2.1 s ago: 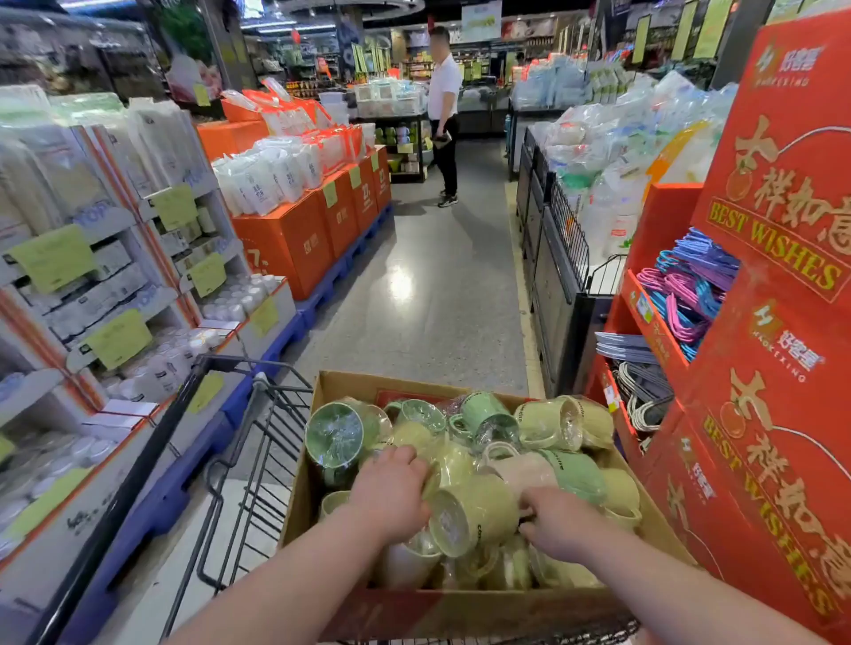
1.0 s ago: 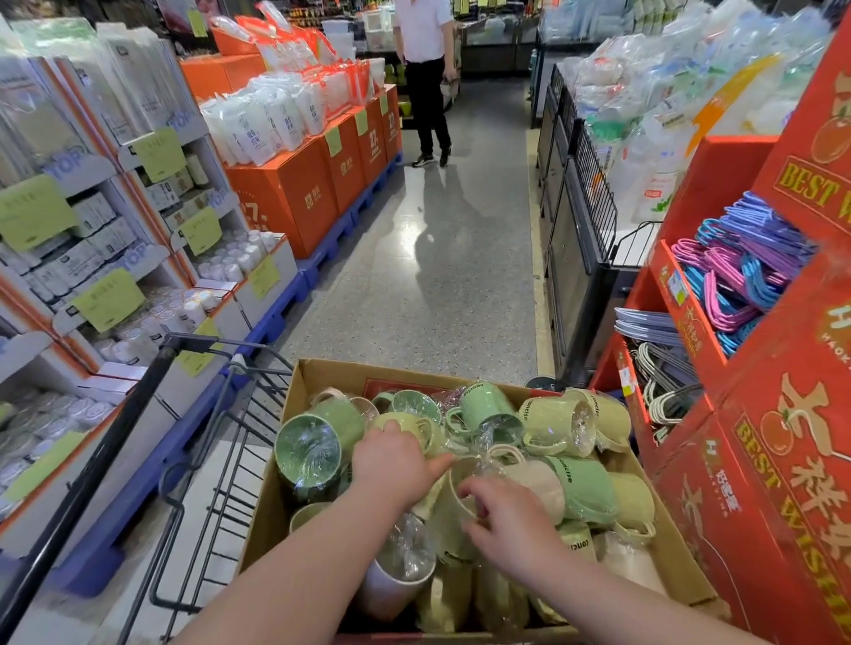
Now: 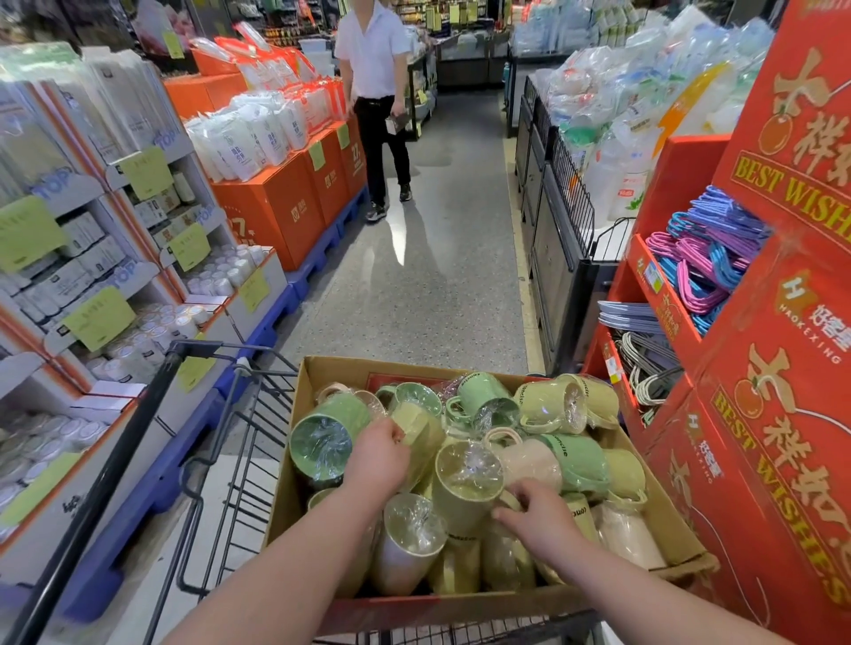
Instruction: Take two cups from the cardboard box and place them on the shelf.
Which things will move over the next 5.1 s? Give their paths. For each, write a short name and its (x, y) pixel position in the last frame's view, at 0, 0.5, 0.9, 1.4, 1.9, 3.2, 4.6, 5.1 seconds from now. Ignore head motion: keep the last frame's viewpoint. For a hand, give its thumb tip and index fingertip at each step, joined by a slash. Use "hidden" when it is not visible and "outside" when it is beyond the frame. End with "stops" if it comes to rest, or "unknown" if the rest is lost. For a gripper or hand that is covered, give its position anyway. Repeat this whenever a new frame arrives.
pale yellow wrapped mug: (416, 439) (417, 464) (455, 500) outside outside outside (775, 391) (779, 393)
pale yellow wrapped mug: (467, 485) (480, 491) (546, 561) outside hidden outside outside (838, 395)
left hand: (396, 442)/(404, 432) (382, 471)/(388, 450) (440, 537)/(446, 531) outside unknown
right hand: (490, 507)/(500, 495) (504, 504)/(520, 506) (573, 584)/(597, 622) outside unknown

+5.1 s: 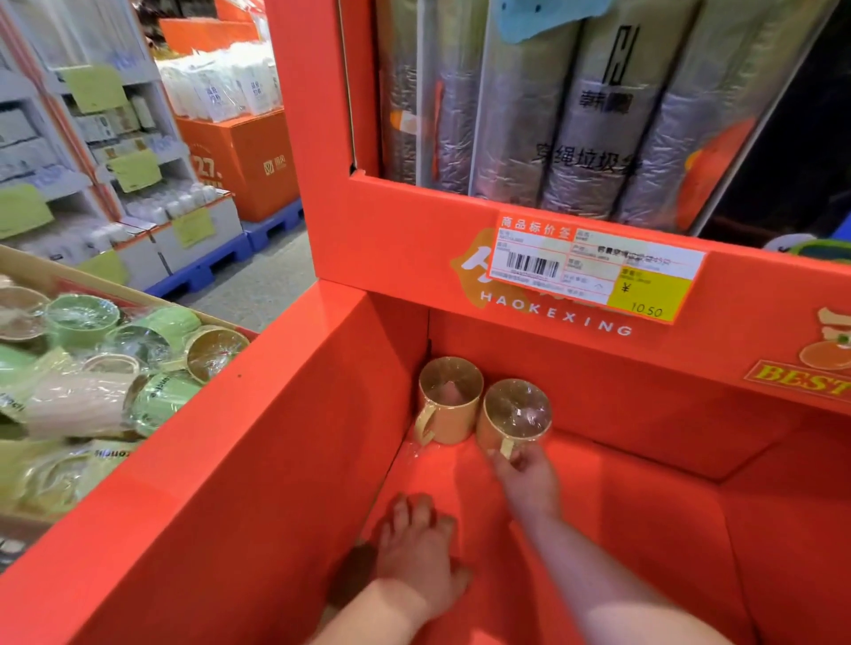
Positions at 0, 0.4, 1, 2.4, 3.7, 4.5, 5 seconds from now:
pale pink wrapped mug: (82, 403) (82, 403) (82, 403) (82, 403) (82, 403) (72, 400) (37, 392)
left hand: (473, 561)/(453, 504) (462, 577)/(451, 509) (465, 627)/(440, 574) unknown
right hand: (486, 452)/(502, 459) (480, 449)/(501, 456) (510, 581)/(510, 545) unknown

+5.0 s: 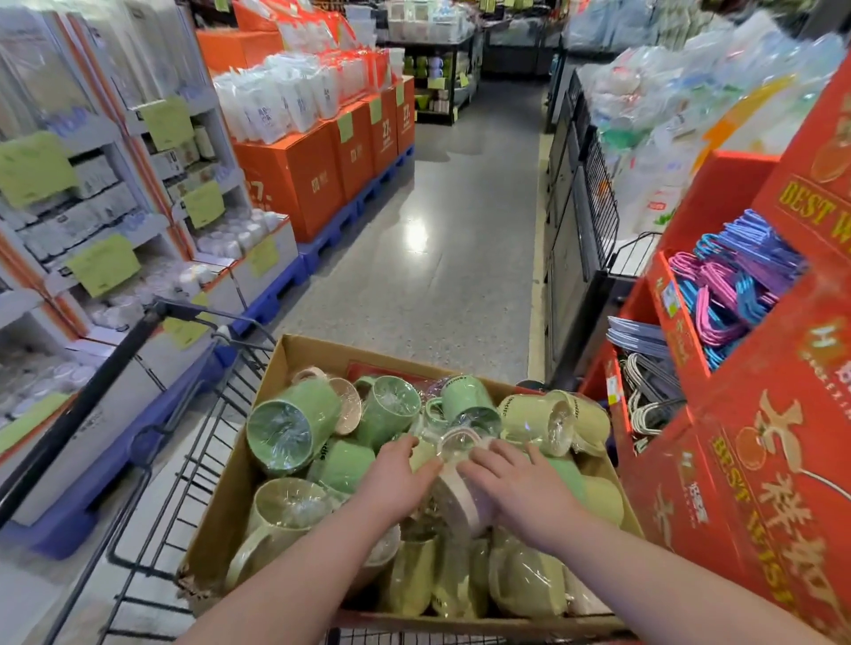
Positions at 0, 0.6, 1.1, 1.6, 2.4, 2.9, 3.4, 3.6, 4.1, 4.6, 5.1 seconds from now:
pale pink wrapped mug: (461, 495) (444, 491) (438, 477) (458, 477) (603, 644) outside outside outside outside outside outside
pale yellow wrapped mug: (537, 422) (537, 422) (533, 421) (538, 415) outside outside hidden hidden outside outside outside
left hand: (443, 454)/(416, 429) (414, 457)/(406, 462) (406, 452)/(400, 461) (426, 454)/(423, 460) (559, 599)/(554, 600) outside outside outside outside outside outside
right hand: (494, 527)/(460, 461) (526, 473)/(514, 417) (525, 425)/(545, 432) (555, 418)/(554, 420) outside unknown

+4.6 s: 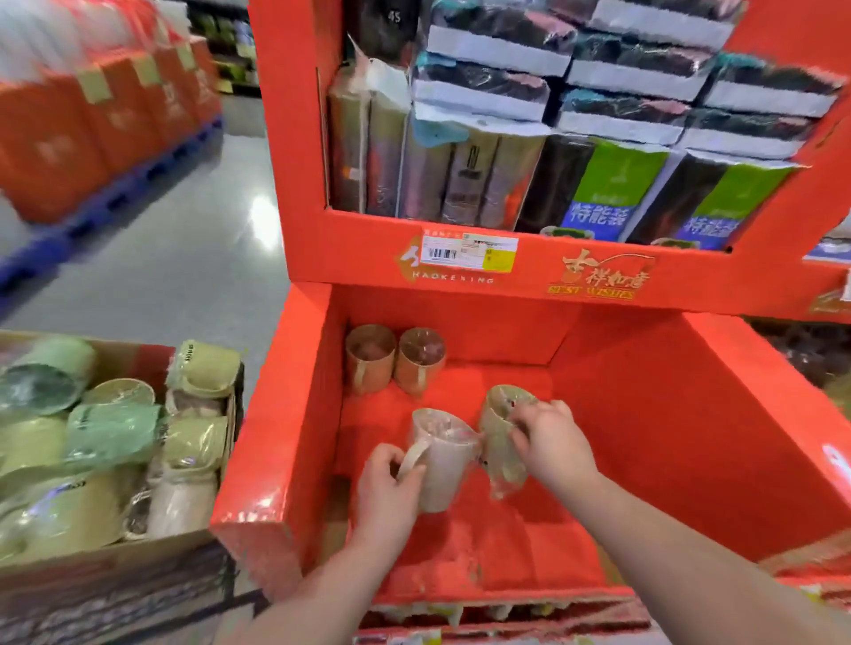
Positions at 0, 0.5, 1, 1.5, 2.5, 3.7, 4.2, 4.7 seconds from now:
pale pink wrapped mug: (440, 459) (431, 418) (424, 419) (444, 416) (515, 370) stops
pale yellow wrapped mug: (505, 434) (478, 373) (469, 361) stops
left hand: (418, 467)/(407, 471) (420, 442)/(415, 444) (418, 453)/(413, 450) (444, 454)/(439, 447) (438, 510)/(425, 465) (435, 496)/(427, 473) (442, 539)/(448, 498) outside/(463, 590)
right hand: (514, 426)/(511, 422) (480, 379)/(480, 380) (472, 367)/(464, 366) (459, 425)/(446, 417) (529, 381)/(518, 374) (525, 428)/(517, 412) (540, 524)/(541, 502) outside/(563, 623)

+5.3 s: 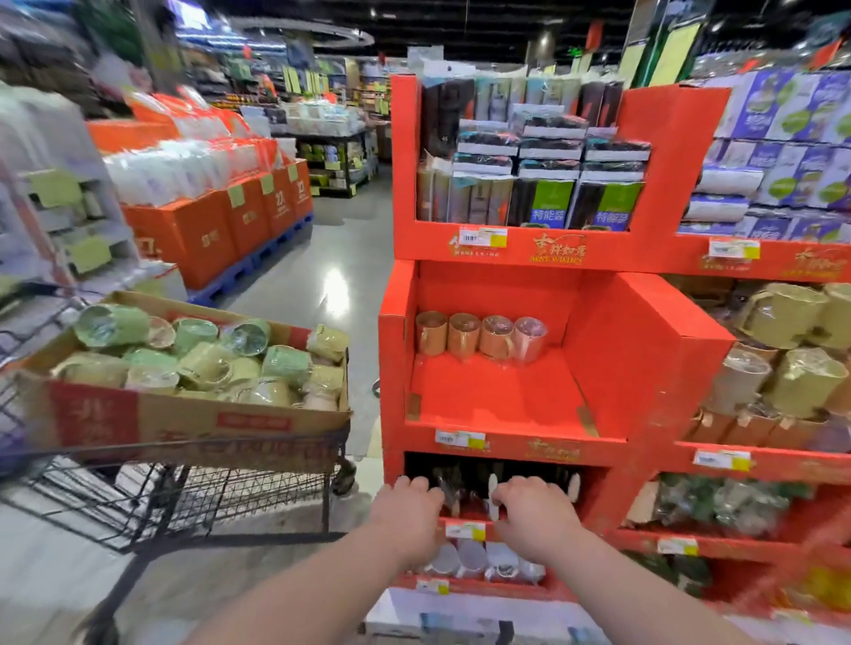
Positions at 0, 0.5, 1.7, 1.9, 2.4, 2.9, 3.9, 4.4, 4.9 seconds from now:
mint green wrapped mug: (286, 364) (286, 364) (286, 364) (286, 364) (286, 358) (285, 365) (280, 348) (286, 341) (291, 360)
yellow mug with black lettering: (266, 394) (266, 394) (266, 394) (266, 394) (266, 394) (269, 401) (247, 392) (244, 379) (255, 373)
left hand: (440, 529)/(432, 499) (309, 533)/(308, 502) (180, 399)/(182, 381) (209, 379)/(212, 365) (245, 385)/(242, 375) (249, 395)/(241, 395) (223, 380)/(225, 369) (219, 366)/(226, 363) (231, 360)/(238, 357)
right hand: (508, 509)/(496, 493) (384, 503)/(383, 494) (267, 375)/(271, 376) (288, 364)/(291, 365) (290, 362)/(304, 379) (293, 372)/(291, 384) (295, 362)/(294, 363) (300, 355)/(299, 356) (305, 374)/(309, 374)

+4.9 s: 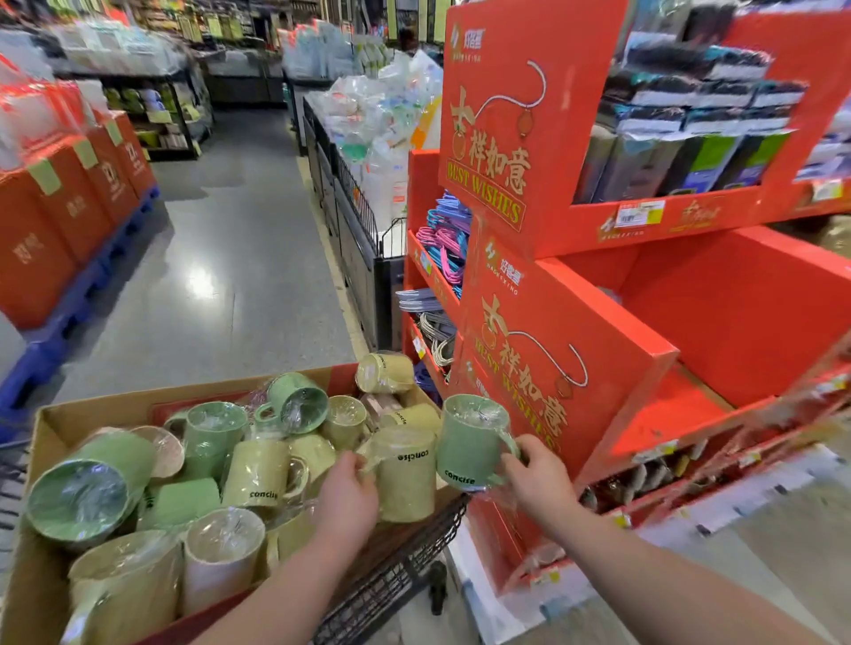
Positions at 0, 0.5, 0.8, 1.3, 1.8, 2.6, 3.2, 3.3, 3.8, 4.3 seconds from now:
mint green wrapped mug: (473, 442) (666, 529) outside outside (849, 396) (680, 316) (639, 308) stops
yellow mug with black lettering: (404, 472) (568, 538) (753, 594) (831, 552) (737, 410) (632, 354) (611, 347) (612, 346) (599, 356) (595, 352)
left hand: (367, 468)/(366, 458) (532, 532)/(538, 525) (715, 576)/(728, 578) (801, 533)/(812, 536) (709, 401)/(716, 398) (613, 366)/(628, 354) (600, 359)/(606, 350) (598, 361)/(611, 348) (590, 368)/(584, 361) (583, 365)/(584, 358)
right hand: (506, 455)/(504, 452) (699, 546)/(694, 548) outside outside outside (679, 331)/(681, 335) (635, 332)/(638, 342) (632, 331)/(635, 339) (634, 330)/(638, 334) (623, 354)/(618, 351)

